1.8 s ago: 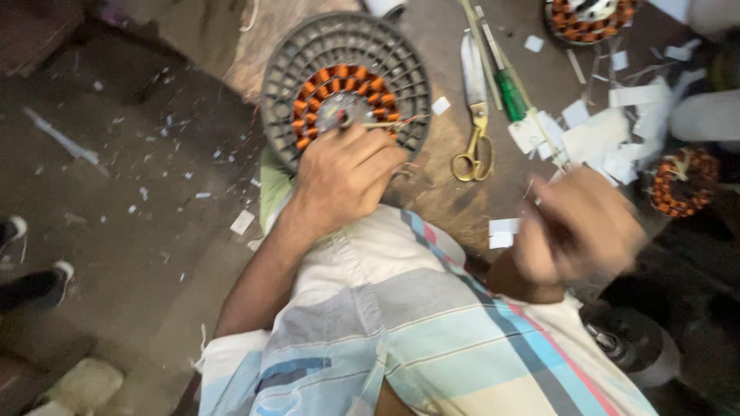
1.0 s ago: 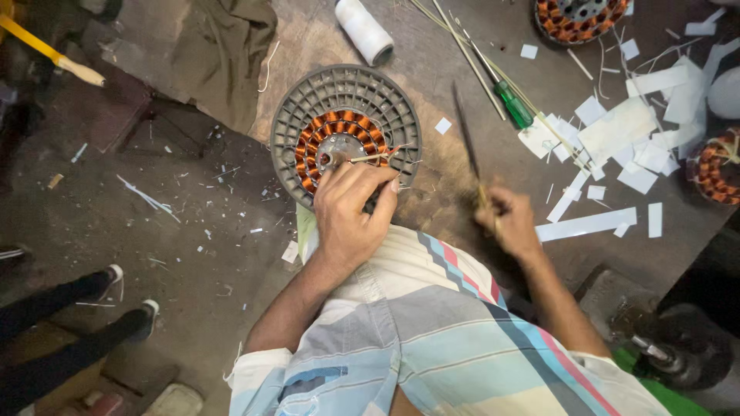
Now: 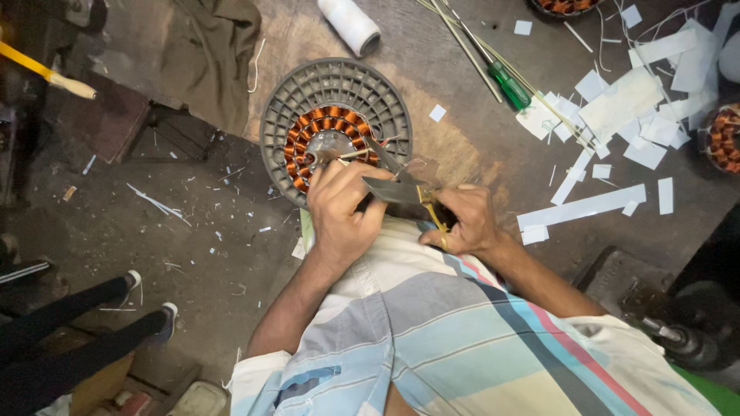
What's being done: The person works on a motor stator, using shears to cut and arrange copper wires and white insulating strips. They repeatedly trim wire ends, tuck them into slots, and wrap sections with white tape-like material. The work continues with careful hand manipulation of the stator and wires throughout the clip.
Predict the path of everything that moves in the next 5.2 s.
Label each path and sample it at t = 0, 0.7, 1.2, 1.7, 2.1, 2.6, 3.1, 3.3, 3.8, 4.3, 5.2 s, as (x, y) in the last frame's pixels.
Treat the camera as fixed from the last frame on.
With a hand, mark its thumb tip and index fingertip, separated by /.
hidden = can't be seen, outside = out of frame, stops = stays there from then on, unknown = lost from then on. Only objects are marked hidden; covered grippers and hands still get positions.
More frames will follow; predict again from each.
brass-handled shears: (416, 193) (411, 188) (447, 199) (415, 173) (412, 172) (448, 186) (433, 191) (417, 171) (431, 162) (477, 205) (409, 200)
copper-wound motor stator: (330, 149) (331, 149) (325, 147) (333, 148) (329, 149) (320, 153) (335, 154) (336, 154) (338, 149) (339, 154) (346, 151)
left hand: (385, 190)/(386, 184) (391, 190)/(384, 189) (391, 180)/(373, 138) (399, 187)/(384, 179) (398, 185)/(386, 165) (386, 154)/(386, 133) (393, 167)/(399, 149) (398, 168)/(400, 157) (406, 177)/(396, 143) (380, 194)/(383, 178) (382, 200)/(385, 183)
right hand: (419, 245)/(437, 204) (415, 243)/(430, 208) (462, 252)/(462, 220) (423, 235)/(444, 196) (417, 226)/(438, 199) (452, 233)/(450, 215) (436, 244)/(452, 208) (423, 228)/(432, 183) (446, 216)/(436, 197) (462, 242)/(478, 217) (401, 244)/(436, 207)

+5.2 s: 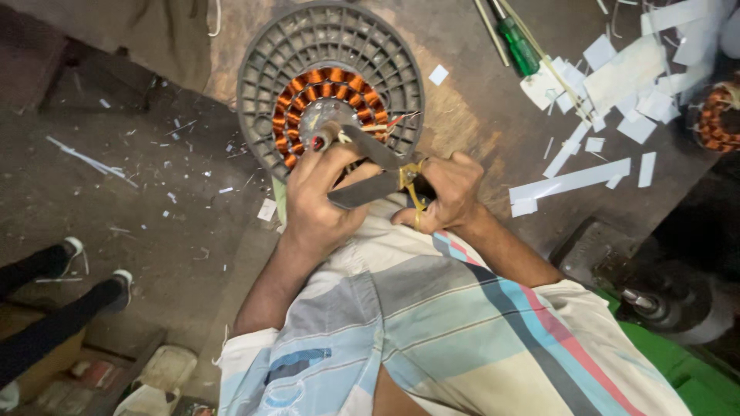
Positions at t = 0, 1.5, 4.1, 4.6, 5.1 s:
brass-handled shears: (399, 177) (484, 153) stops
right hand: (388, 226)/(426, 184) (418, 129)/(405, 110) (455, 107)/(457, 95) (407, 55)/(444, 35) outside

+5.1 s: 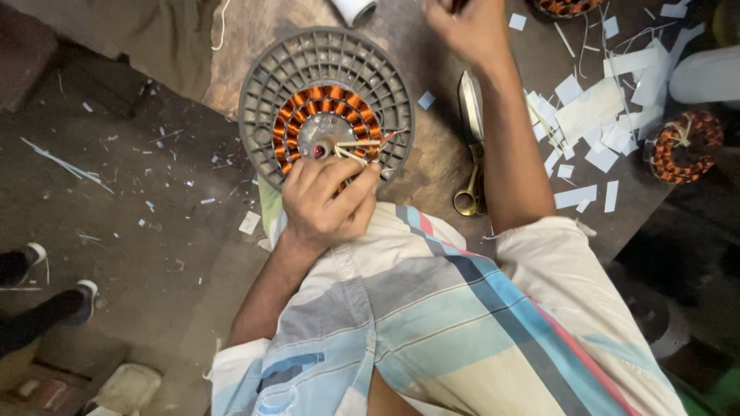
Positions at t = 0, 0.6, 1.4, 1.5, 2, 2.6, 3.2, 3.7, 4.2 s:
copper-wound motor stator: (326, 135) (303, 157) (303, 166) (305, 168) (306, 168) (308, 167) (316, 167) (317, 169) (320, 172)
round grey ribbed plastic base: (326, 114) (305, 134) (303, 154) stops
left hand: (366, 181)/(374, 169) (303, 234)/(222, 187) (310, 206)/(311, 192) (308, 203)/(306, 193) (311, 202)/(308, 194) (316, 198)/(311, 193) (320, 202)/(317, 191) (327, 217)/(332, 206) (330, 228)/(341, 213)
right hand: (421, 2)/(432, 4) (396, 175)/(373, 110) (335, 203)/(331, 192) (339, 204)/(331, 194) (327, 208)/(330, 194) (327, 213)/(329, 190) (336, 214)/(341, 202) (343, 224)/(348, 209) (348, 227)/(350, 211)

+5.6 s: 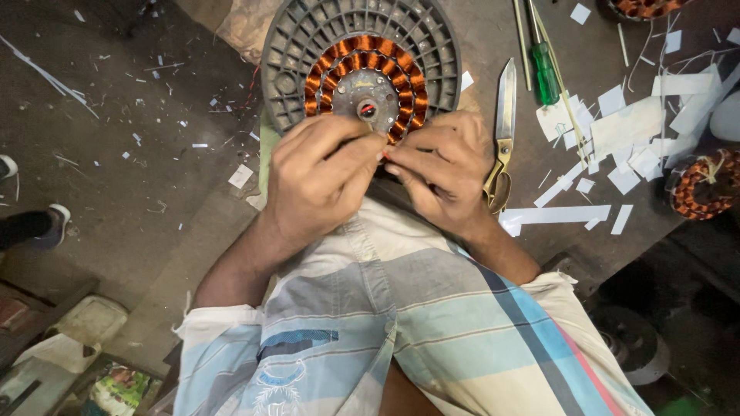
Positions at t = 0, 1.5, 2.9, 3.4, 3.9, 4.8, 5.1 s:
left hand: (374, 149)/(380, 135) (375, 163)/(385, 151) (384, 166)/(385, 149) (330, 161)/(304, 125) (375, 163)/(377, 155) (375, 162)/(377, 149) (375, 149)/(368, 136)
right hand: (390, 165)/(393, 151) (395, 170)/(396, 157) (397, 160)/(415, 134) (427, 166)/(461, 95) (402, 158)/(405, 139) (434, 135)/(445, 124) (399, 166)/(402, 137)

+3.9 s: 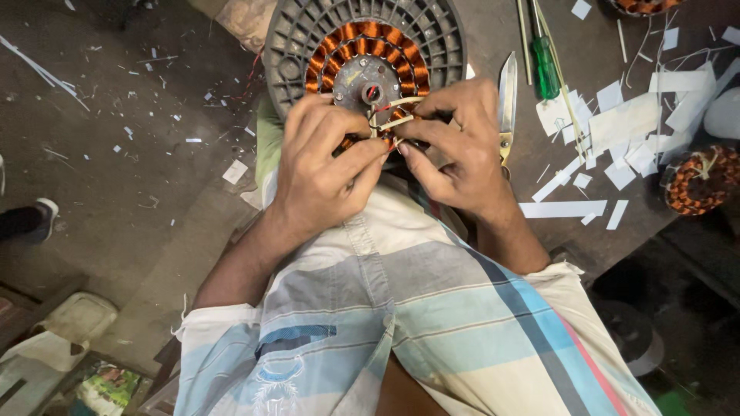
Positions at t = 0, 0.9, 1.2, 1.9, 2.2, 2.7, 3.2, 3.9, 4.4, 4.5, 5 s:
left hand: (379, 154)/(382, 145) (380, 153)/(383, 139) (380, 140)/(373, 126) (379, 136)/(372, 122) (379, 136)/(372, 125) (383, 134)/(375, 125) (397, 146)/(378, 123) (370, 153)/(381, 138) (371, 156)/(380, 148) (378, 157)/(390, 147) (389, 149)/(379, 136)
right hand: (406, 150)/(409, 130) (438, 126)/(448, 115) (403, 158)/(407, 127) (395, 148)/(397, 133) (382, 150)/(394, 133) (394, 138)/(394, 128) (391, 152)/(393, 133) (397, 155)/(400, 139) (397, 159)/(406, 141) (395, 159)/(406, 140) (392, 155)/(401, 133)

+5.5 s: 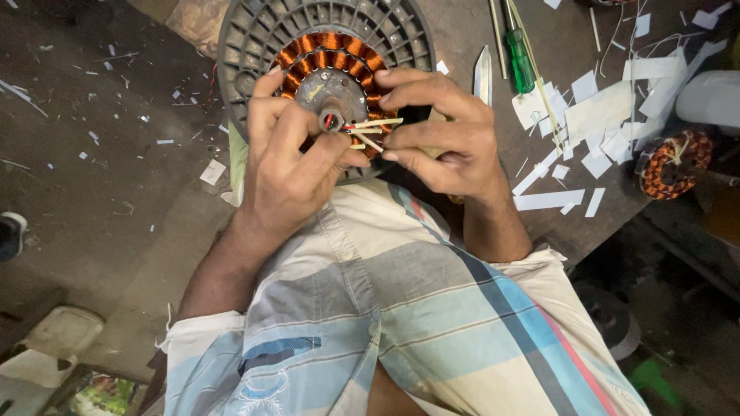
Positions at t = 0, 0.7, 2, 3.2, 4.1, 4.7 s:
copper-wound motor stator: (331, 96) (336, 89) (333, 92) (334, 101) (322, 113) (316, 114)
left hand: (366, 151)/(349, 137) (359, 151)/(349, 138) (355, 170)/(360, 159) (379, 204)/(347, 150) (329, 147)/(333, 125) (348, 124)/(318, 121)
right hand: (387, 154)/(389, 142) (377, 156)/(376, 141) (384, 170)/(388, 157) (388, 147)/(404, 134) (379, 111)/(392, 124) (365, 110)/(383, 120)

